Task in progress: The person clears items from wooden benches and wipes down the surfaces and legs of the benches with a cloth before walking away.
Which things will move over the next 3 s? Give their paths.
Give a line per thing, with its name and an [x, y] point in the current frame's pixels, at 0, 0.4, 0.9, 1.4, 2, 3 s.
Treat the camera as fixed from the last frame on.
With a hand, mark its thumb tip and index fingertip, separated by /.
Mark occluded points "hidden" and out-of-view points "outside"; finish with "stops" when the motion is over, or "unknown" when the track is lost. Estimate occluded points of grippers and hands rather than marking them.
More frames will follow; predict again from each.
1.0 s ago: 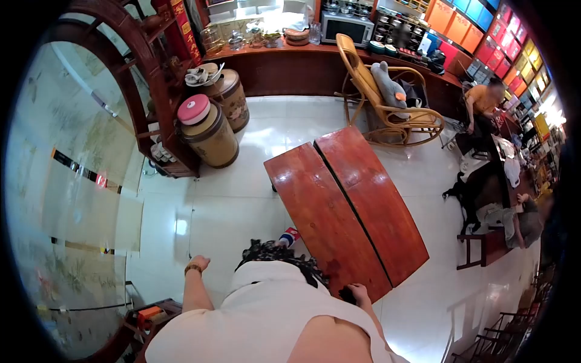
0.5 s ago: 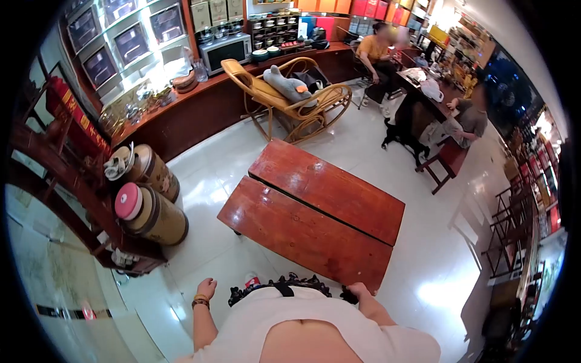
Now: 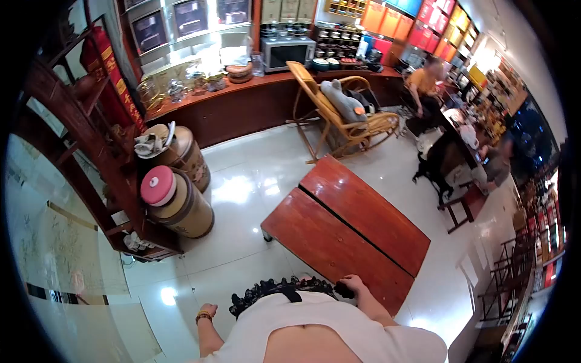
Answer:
dark crumpled cloth: [344, 290] [336, 254] [270, 219] [161, 247] [85, 298] [79, 333]
translucent beige hanging blind: [91, 333] [91, 333] [91, 333] [91, 333] hidden outside
left hand: [217, 306]/[214, 310] [213, 280]/[211, 282] [198, 288]/[197, 292] [176, 333]/[181, 336] [73, 314]/[72, 315] outside
right hand: [340, 281]/[342, 280] [329, 245]/[331, 247] [262, 213]/[262, 216] [151, 244]/[154, 247] [79, 297]/[82, 300] [75, 330]/[75, 333]

